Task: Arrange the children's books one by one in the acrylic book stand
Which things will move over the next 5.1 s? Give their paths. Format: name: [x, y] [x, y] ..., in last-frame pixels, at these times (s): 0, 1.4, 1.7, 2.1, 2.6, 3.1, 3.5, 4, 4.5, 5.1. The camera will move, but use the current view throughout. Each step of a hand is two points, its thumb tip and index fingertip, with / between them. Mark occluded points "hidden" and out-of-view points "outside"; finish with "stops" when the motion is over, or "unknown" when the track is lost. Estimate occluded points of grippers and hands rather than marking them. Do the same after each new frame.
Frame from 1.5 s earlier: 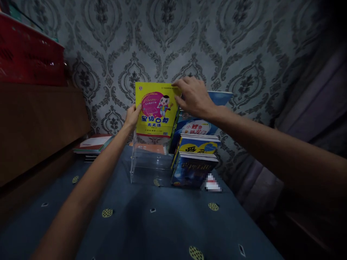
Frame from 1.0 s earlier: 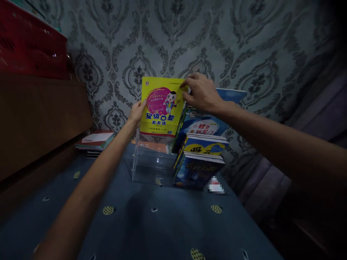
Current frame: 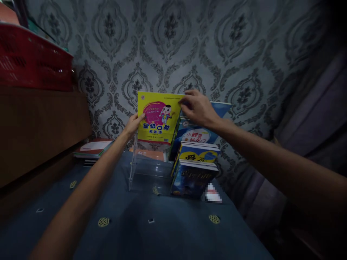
red-brown picture puzzle book: [95, 147] [95, 147] [95, 147] [95, 147] [96, 146] [97, 149] [96, 155] [94, 188] [95, 191] [91, 203]
left hand: [147, 112]/[148, 114] [147, 113]/[147, 113] [147, 113]/[146, 113] [122, 143]/[121, 141] [104, 159]/[100, 150] [94, 158]/[99, 155] [93, 171]/[101, 164] [80, 214]/[91, 206] [96, 178]/[93, 173] [93, 190]/[94, 181]
right hand: [182, 105]/[177, 103] [190, 106]/[183, 101] [191, 108]/[183, 101] [156, 202]/[146, 205] [155, 212]/[148, 216] [155, 214]/[148, 218] stops

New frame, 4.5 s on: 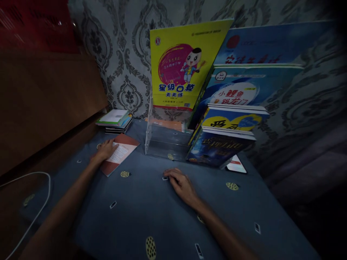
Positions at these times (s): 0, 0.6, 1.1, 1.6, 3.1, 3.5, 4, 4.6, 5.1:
red-brown picture puzzle book: [117, 153] [115, 162] [117, 175] [126, 185] [179, 195] [181, 194] [185, 196] [187, 194] [185, 187]
left hand: [116, 144]/[114, 140] [115, 152]/[115, 146] [119, 163]/[122, 154] [130, 174]/[136, 162] [170, 180]/[173, 173] [163, 176]/[168, 172] [176, 182]/[180, 176] [212, 245]/[217, 208] [212, 224]/[210, 199]
right hand: [170, 176]/[162, 177] [170, 177]/[162, 178] [170, 177]/[162, 177] [172, 177]/[164, 177] [192, 186]/[182, 178] [202, 183]/[192, 179] [213, 181]/[205, 178] [215, 182]/[204, 178] [212, 184]/[203, 180]

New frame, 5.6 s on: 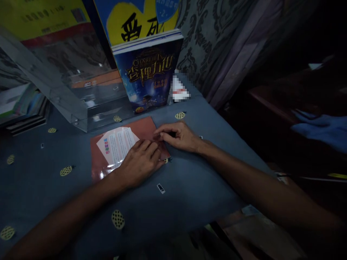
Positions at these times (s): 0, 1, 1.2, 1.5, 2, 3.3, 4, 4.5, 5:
red-brown picture puzzle book: [129, 148] [127, 152] [127, 151] [127, 152] [127, 150] [133, 155] [132, 151] [131, 153] [130, 155]
left hand: [166, 160]/[159, 152] [164, 156]/[161, 155] [164, 156]/[161, 154] [165, 158]/[160, 156] [135, 148]/[141, 141] [116, 152]/[113, 154] [116, 149]/[116, 151] [116, 149]/[115, 150] [155, 183]/[151, 174]
right hand: [160, 134]/[153, 137] [172, 147]/[164, 150] [173, 147]/[163, 149] [169, 155]/[163, 156] [163, 157]/[158, 156] [150, 121]/[141, 123] [146, 121]/[136, 121] [164, 161]/[147, 163] [169, 171]/[154, 172]

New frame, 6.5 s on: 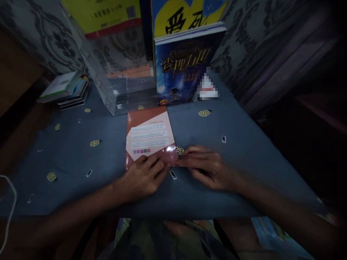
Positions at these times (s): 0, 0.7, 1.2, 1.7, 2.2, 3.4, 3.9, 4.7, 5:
red-brown picture puzzle book: [150, 137] [147, 138] [148, 139] [150, 139] [151, 140] [154, 161] [150, 159] [127, 115] [120, 109]
left hand: [162, 173]/[169, 165] [131, 171]/[138, 165] [133, 142]/[137, 135] [136, 126]/[139, 118] [136, 127]/[140, 119] [145, 146]/[157, 139] [145, 144]/[154, 141] [89, 91]/[118, 94] [90, 103]/[118, 102]
right hand: [189, 165]/[172, 167] [187, 169]/[169, 170] [187, 169]/[172, 171] [164, 145]/[157, 137] [162, 120]/[155, 114] unknown

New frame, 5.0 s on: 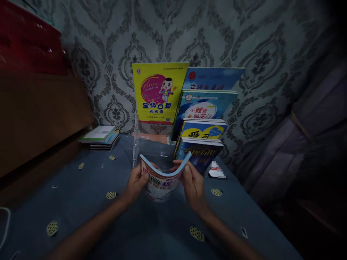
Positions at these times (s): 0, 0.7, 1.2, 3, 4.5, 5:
red-brown picture puzzle book: [162, 179] [162, 165] [161, 112] [156, 115] stops
left hand: [149, 172]/[155, 169] [154, 164]/[152, 142] [151, 111]/[138, 88] [144, 104]/[140, 101] [139, 104]/[139, 110] [140, 108]/[138, 114]
right hand: [185, 164]/[177, 172] [178, 159]/[179, 169] [182, 110]/[177, 106] unknown

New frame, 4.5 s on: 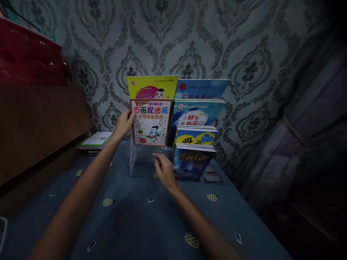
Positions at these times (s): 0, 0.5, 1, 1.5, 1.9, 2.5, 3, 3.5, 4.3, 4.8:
thin white booklet: [98, 139] [98, 139] [98, 139] [98, 139] [98, 139] [99, 138] [99, 139] [98, 141] [98, 160] [109, 186]
left hand: [135, 112]/[135, 118] [136, 116]/[134, 121] [135, 118]/[133, 123] [134, 124]/[132, 128] [116, 143]/[113, 140] [103, 150]/[98, 142] [101, 148]/[103, 141] [97, 149]/[101, 149] [99, 173]/[103, 174] [126, 187]/[125, 185]
right hand: [156, 159]/[150, 154] [150, 170]/[142, 166] [152, 174]/[143, 171] [152, 174]/[144, 173] [152, 175]/[143, 174] [151, 175]/[143, 175] [151, 176]/[143, 175] [151, 176]/[143, 176] stops

